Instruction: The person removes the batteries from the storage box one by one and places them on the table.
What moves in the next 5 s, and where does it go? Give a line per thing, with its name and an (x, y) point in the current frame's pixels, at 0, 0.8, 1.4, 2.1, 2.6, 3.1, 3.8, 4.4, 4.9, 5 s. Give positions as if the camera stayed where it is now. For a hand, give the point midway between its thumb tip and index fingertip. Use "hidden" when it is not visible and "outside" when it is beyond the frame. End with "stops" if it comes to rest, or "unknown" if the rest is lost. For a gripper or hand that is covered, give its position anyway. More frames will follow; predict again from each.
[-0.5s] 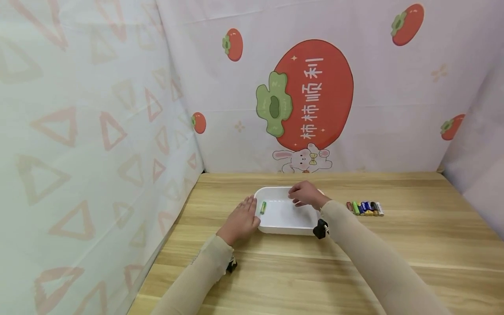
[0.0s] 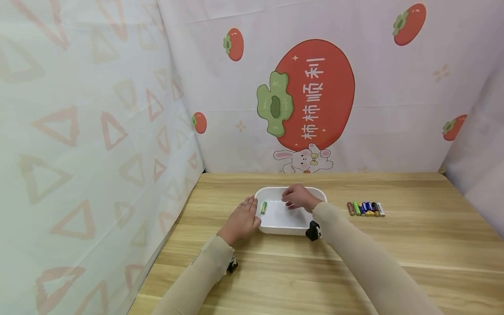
light green battery: (264, 207) (264, 207) (264, 207) (260, 211) (263, 209) (266, 206) (275, 205) (283, 203) (293, 200) (296, 199)
right hand: (282, 200) (272, 204) (263, 209) (260, 208) (262, 206) (263, 204) (272, 203) (281, 201) (291, 197) (295, 196)

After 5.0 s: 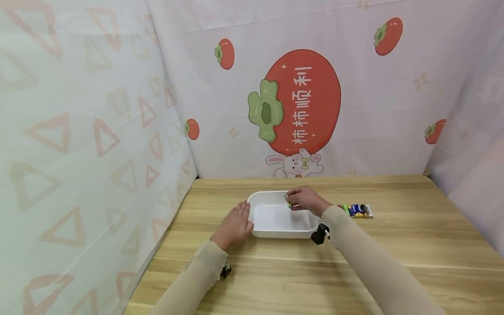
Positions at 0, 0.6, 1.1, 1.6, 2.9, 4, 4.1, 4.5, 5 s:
light green battery: (287, 201) (308, 198) (323, 200) (336, 201) (366, 204) (374, 210) stops
right hand: (287, 198) (307, 194) (323, 195) (336, 197) (366, 199) (375, 208) stops

